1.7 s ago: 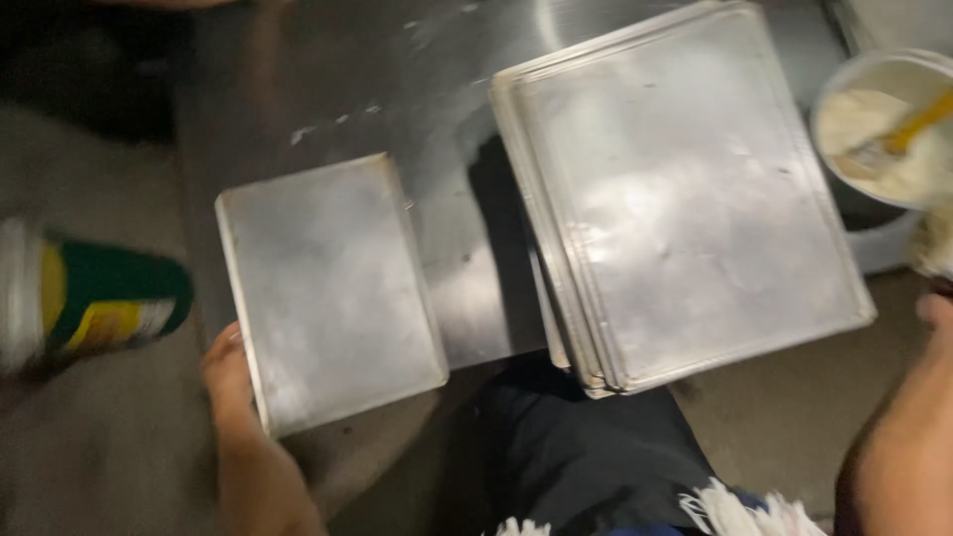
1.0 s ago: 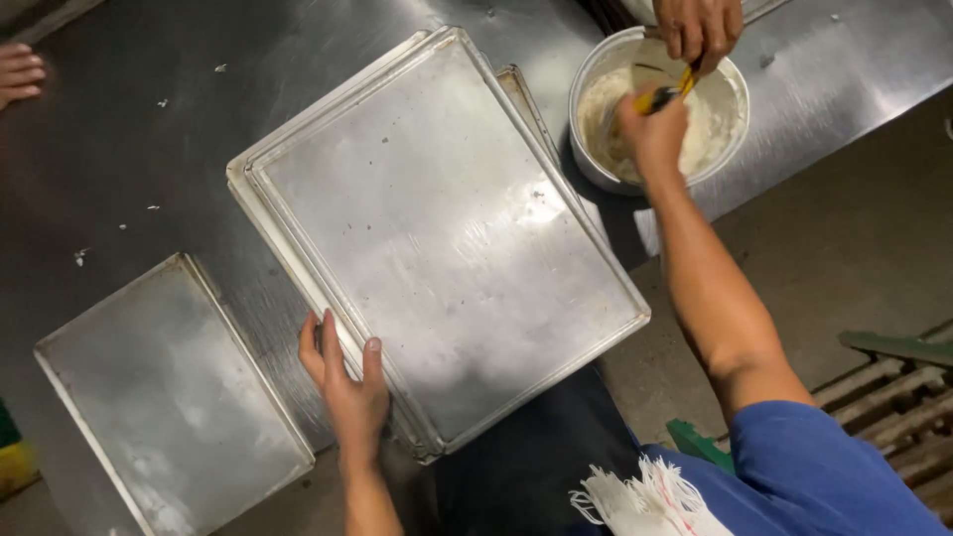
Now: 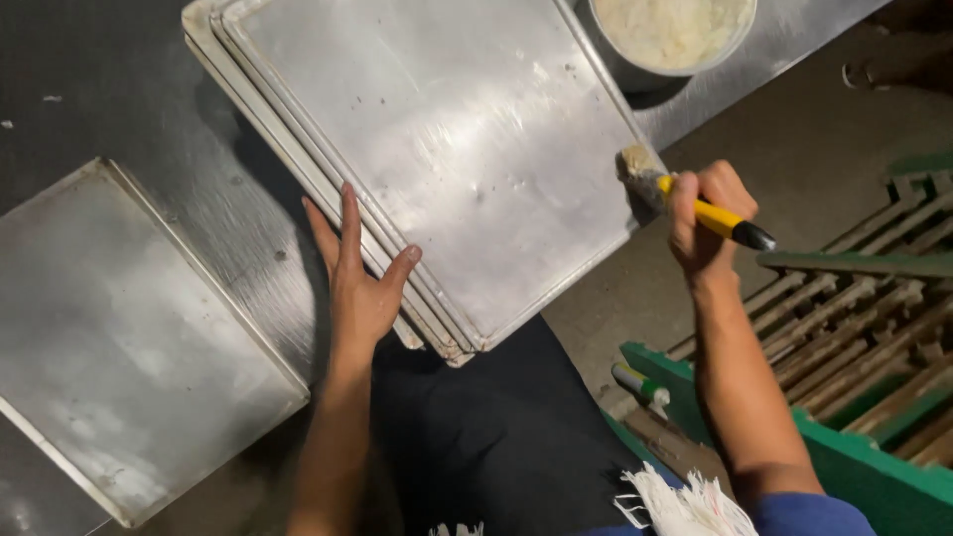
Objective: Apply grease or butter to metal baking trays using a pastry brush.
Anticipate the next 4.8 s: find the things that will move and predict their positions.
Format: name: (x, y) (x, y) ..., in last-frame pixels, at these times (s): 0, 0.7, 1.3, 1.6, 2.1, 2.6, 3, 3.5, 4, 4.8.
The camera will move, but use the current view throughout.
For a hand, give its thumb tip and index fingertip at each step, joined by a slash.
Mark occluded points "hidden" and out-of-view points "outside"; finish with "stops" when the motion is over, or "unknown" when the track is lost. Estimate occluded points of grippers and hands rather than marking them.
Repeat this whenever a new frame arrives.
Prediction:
yellow-handled pastry brush: (688, 199) (563, 207) (453, 209) (481, 159) (471, 41) (397, 107) outside (276, 35) (667, 15) (230, 360)
metal baking tray: (439, 127) (439, 127) (439, 127) (439, 127) (439, 127) (439, 127) (439, 127) (439, 127) (502, 113) (197, 359)
left hand: (421, 255)/(345, 186) (406, 246)/(334, 187) (409, 247)/(342, 186) (403, 248)/(334, 184) (403, 243)/(338, 182) (400, 242)/(340, 184) (399, 237)/(336, 182) (404, 241)/(345, 185) (415, 219)/(381, 193) (70, 480)/(91, 490)
right hand: (687, 175)/(688, 197) (549, 175)/(563, 205) (431, 183)/(447, 204) (453, 139)/(464, 166) (468, 25)/(470, 20) (367, 88)/(383, 115) outside (250, 23)/(269, 37) outside/(648, 12) (197, 361)/(211, 375)

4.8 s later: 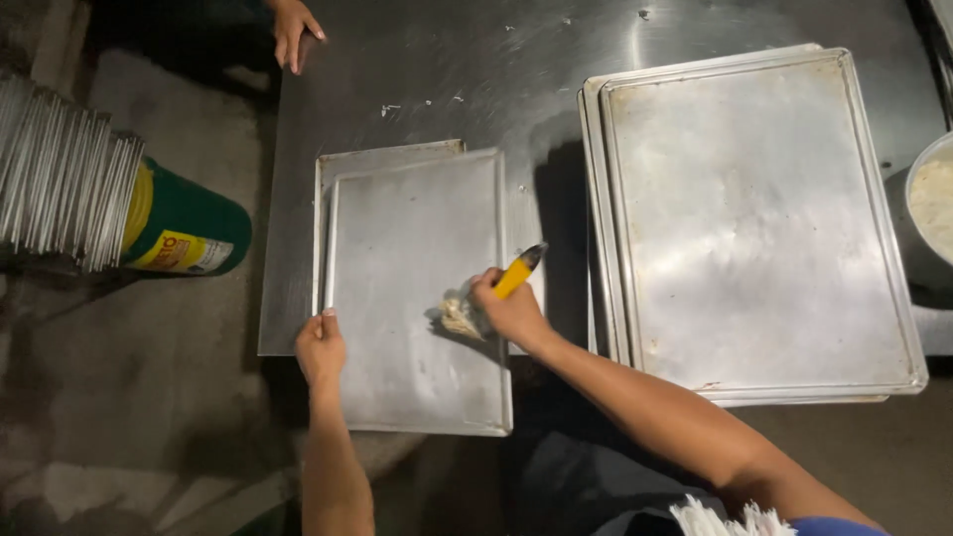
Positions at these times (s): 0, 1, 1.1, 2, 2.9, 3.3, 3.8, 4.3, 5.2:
yellow-handled pastry brush: (494, 289) (921, 332) (919, 333) (844, 213) (878, 119) outside outside outside outside
metal baking tray: (417, 292) (400, 274) stops
stack of metal baking trays: (752, 223) (762, 227) (771, 224) (705, 181) (682, 108) (630, 28) outside outside outside
round tub of grease: (932, 197) (932, 197) (932, 197) (932, 197) (932, 197) (932, 197) (932, 197) outside outside
left hand: (332, 310)/(331, 326) (646, 329)/(613, 299) (635, 328)/(607, 298) (582, 223)/(576, 222) (567, 178)/(576, 161) (564, 80)/(567, 62) (530, 41)/(532, 39) (543, 38)/(518, 16) (614, 200)/(607, 165)
right hand: (478, 276)/(477, 291) (917, 307)/(890, 321) (915, 312)/(887, 323) (843, 191)/(822, 214) (893, 83)/(866, 102) outside outside outside outside

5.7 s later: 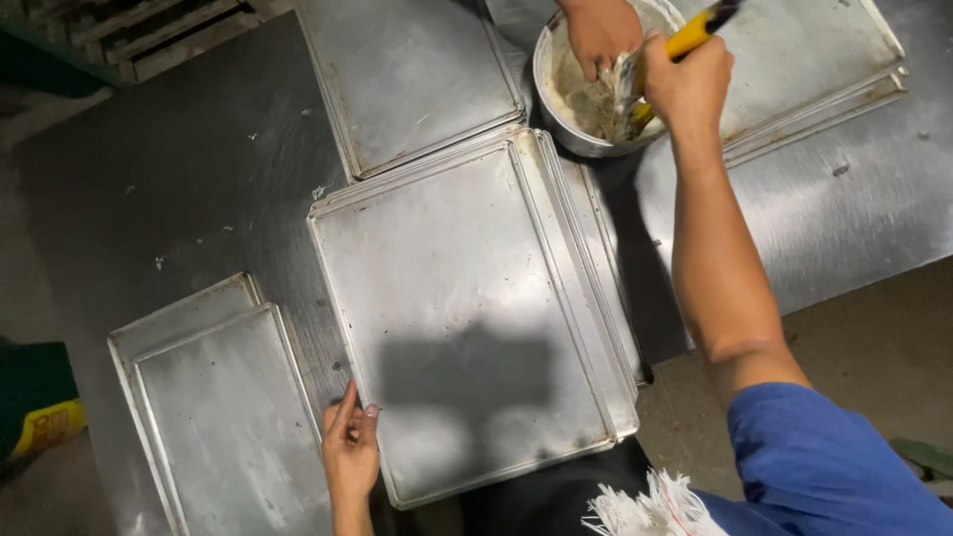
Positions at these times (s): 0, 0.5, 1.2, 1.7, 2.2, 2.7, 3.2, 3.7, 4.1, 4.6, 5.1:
yellow-handled pastry brush: (667, 54) (588, 83) (617, 455) (389, 532) (534, 399) (439, 426) (404, 403) (522, 320) (494, 310) (315, 384) (454, 296)
left hand: (374, 411)/(353, 382) (377, 406)/(357, 378) (367, 413)/(339, 367) (355, 415)/(325, 366) (360, 411)/(328, 361) (355, 412)/(326, 361) (354, 410)/(314, 365) (360, 405)/(331, 357) (355, 402)/(332, 357) (332, 410)/(299, 374) (352, 402)/(322, 356)
right hand: (663, 29)/(685, 49) (572, 97)/(592, 89) (615, 434)/(609, 429) (386, 500)/(393, 522) (536, 375)/(541, 403) (439, 405)/(440, 418) (391, 379)/(396, 399) (511, 293)/(519, 318) (492, 289)/(496, 305) (308, 357)/(310, 363) (439, 273)/(450, 293)

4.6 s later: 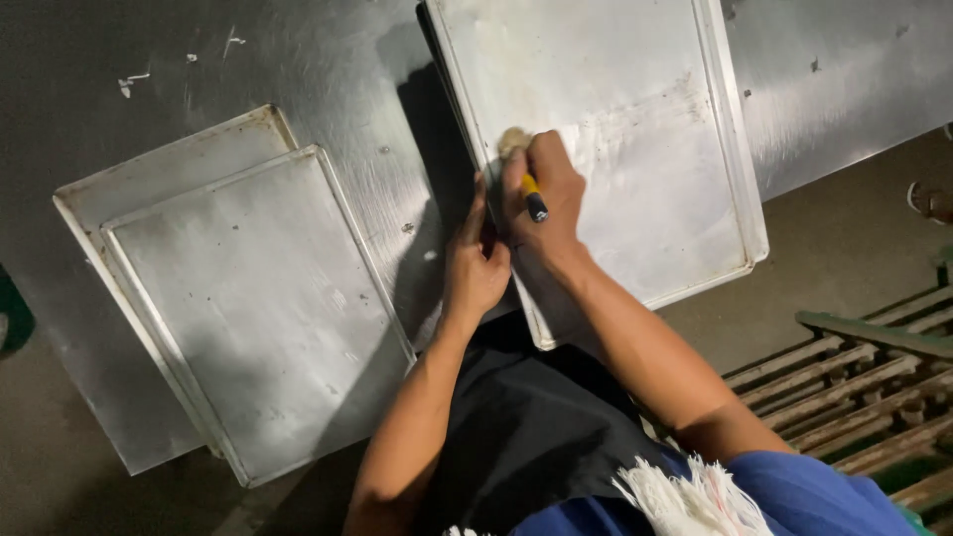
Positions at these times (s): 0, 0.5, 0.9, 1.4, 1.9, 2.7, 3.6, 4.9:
yellow-handled pastry brush: (527, 182) (674, 83) (691, 22) (531, 111) (623, 43) outside outside (844, 145)
metal baking tray: (588, 146) (588, 146) (588, 146) (588, 146) (588, 146) (588, 146) (588, 146) (541, 161)
left hand: (495, 238)/(478, 182) (512, 231)/(477, 173) (517, 226)/(486, 170) (508, 229)/(477, 174) (512, 224)/(479, 164) (522, 223)/(491, 167) (520, 223)/(496, 167) (438, 240)/(426, 230)
right hand: (520, 145)/(522, 154) (665, 50)/(664, 82) outside/(705, 0) (530, 86)/(530, 85) (607, 11)/(607, 45) outside outside (838, 116)/(812, 114)

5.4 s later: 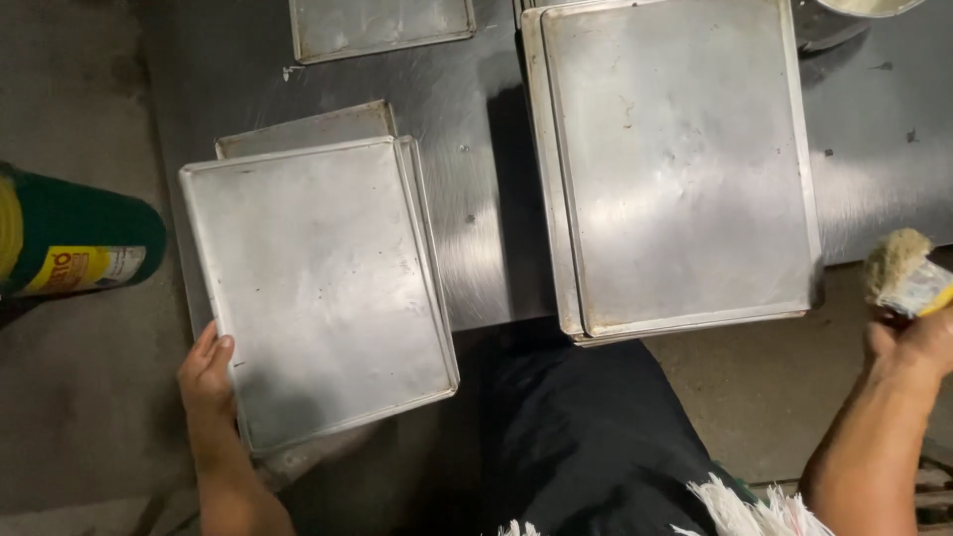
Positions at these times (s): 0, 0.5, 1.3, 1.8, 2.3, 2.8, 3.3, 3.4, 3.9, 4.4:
yellow-handled pastry brush: (926, 289) (907, 301) outside outside (853, 106) (866, 299) (711, 322) (658, 327) (694, 291) (836, 216)
metal baking tray: (317, 292) (322, 247) stops
left hand: (228, 338)/(218, 323) (344, 417)/(345, 415) (407, 339)/(376, 337) (591, 234)/(578, 197) (609, 239)/(591, 181) (591, 234)/(574, 168) (586, 231)/(572, 170) stops
right hand: outside/(928, 260) (952, 294)/(915, 276) outside outside unknown

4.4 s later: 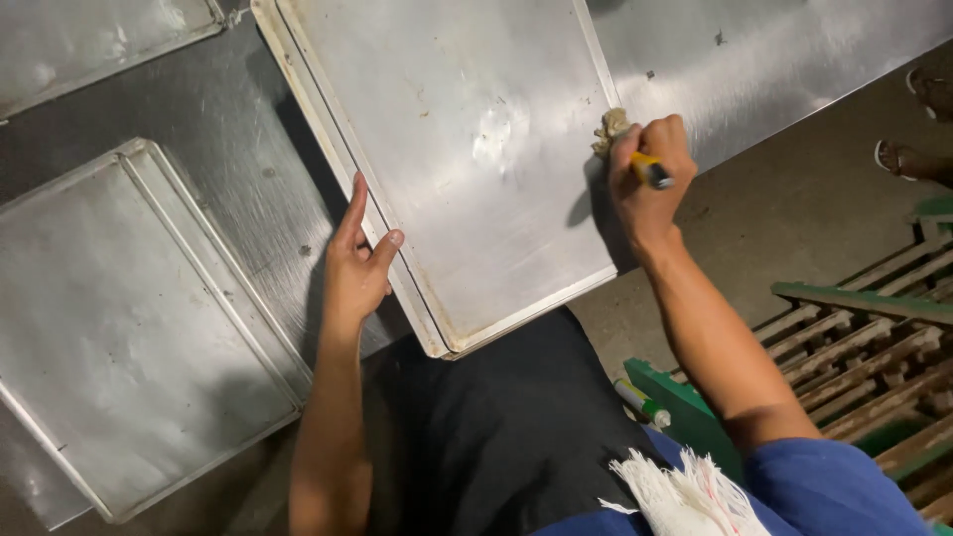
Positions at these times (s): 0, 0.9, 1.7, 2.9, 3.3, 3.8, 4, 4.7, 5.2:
yellow-handled pastry brush: (637, 158) (485, 210) (636, 69) (474, 130) (595, 6) (509, 36) (388, 105) (511, 23) outside
right hand: (637, 130)/(644, 157) (462, 179)/(472, 208) (620, 41)/(627, 74) (451, 103)/(460, 129) outside/(593, 5) (508, 13)/(511, 10) (377, 85)/(381, 85) outside/(495, 30) outside

